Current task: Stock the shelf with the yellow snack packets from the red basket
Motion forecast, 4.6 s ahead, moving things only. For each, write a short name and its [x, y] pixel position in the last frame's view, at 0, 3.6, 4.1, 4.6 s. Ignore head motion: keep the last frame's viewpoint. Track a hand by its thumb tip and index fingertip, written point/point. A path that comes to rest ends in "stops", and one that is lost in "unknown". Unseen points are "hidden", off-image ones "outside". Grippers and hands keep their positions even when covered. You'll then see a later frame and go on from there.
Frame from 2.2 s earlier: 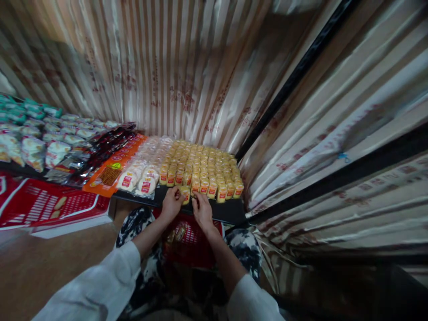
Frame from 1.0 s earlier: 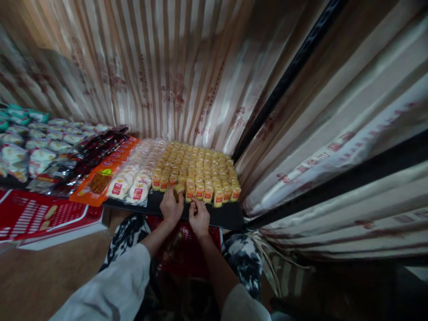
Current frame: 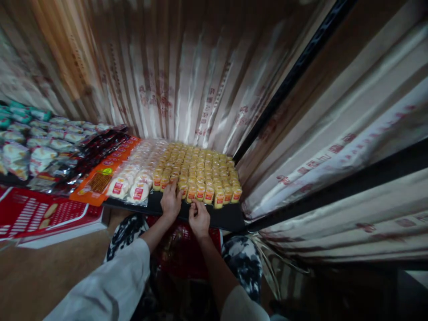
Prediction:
left hand: [181, 190]/[177, 180] [170, 252]/[171, 250] [173, 245]/[174, 243] [179, 236]/[177, 242]

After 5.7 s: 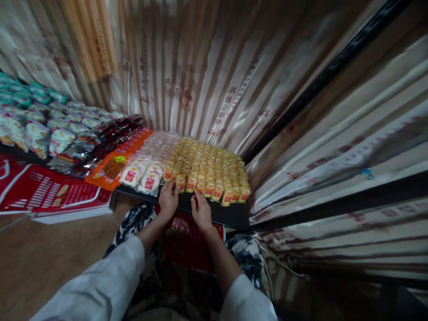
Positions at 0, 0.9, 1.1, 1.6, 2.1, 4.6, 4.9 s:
right hand: [194, 199]/[193, 188] [193, 203]/[191, 188] [193, 202]/[191, 188] [191, 202]/[192, 186] [192, 202]/[190, 191] [193, 235]/[187, 233] [187, 229]/[184, 217]

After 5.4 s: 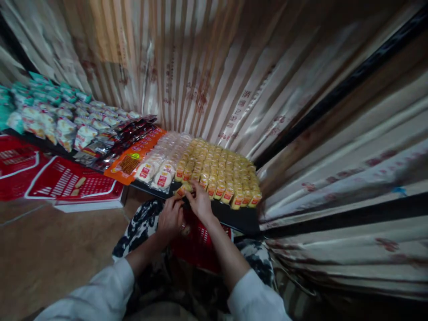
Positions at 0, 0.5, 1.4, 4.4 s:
yellow snack packet: [185, 189] [179, 178] [177, 176] [178, 174]
left hand: [180, 208]/[184, 203] [179, 197]/[182, 188] [178, 192]/[182, 179] [192, 230]/[195, 236]
right hand: [187, 191]/[188, 182] [181, 177]/[181, 171] [204, 199]/[201, 191] [202, 227]/[200, 221]

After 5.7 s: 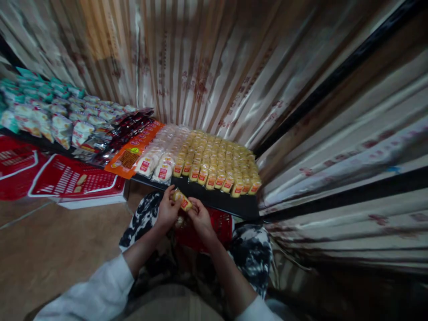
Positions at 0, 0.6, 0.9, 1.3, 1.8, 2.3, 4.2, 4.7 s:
yellow snack packet: [181, 200] [184, 177] [186, 174] stops
left hand: [181, 199]/[176, 187] [183, 178]/[181, 171] [184, 174]/[183, 166] [185, 173]/[182, 165] [185, 173]/[185, 169] [186, 174]/[188, 171] unknown
right hand: [186, 208]/[188, 200] [187, 188]/[188, 182] [192, 186]/[191, 178] [192, 186]/[192, 178] [192, 186]/[195, 175] [193, 185]/[196, 175] unknown

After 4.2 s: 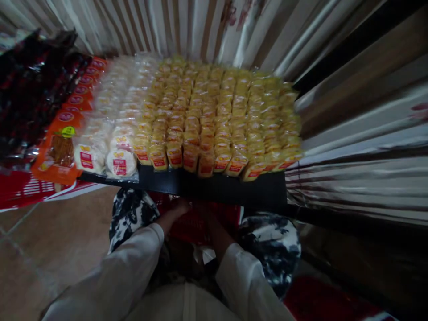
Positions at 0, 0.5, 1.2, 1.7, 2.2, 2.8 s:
yellow snack packet: hidden hidden [185, 206] [176, 206] [171, 189] [175, 166]

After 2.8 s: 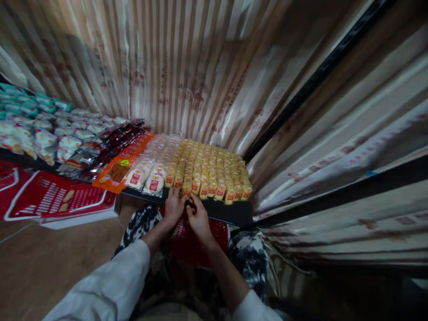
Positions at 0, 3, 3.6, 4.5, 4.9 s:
yellow snack packet: hidden hidden [188, 227] [190, 211] [194, 197]
left hand: [184, 195]/[182, 188] [185, 228]/[186, 229] [192, 226]/[188, 220] [193, 215]/[192, 209] [194, 201]/[191, 193]
right hand: [189, 207]/[189, 194] [189, 224]/[187, 222] [197, 227]/[193, 224] [192, 222]/[192, 217] [195, 208]/[195, 202]

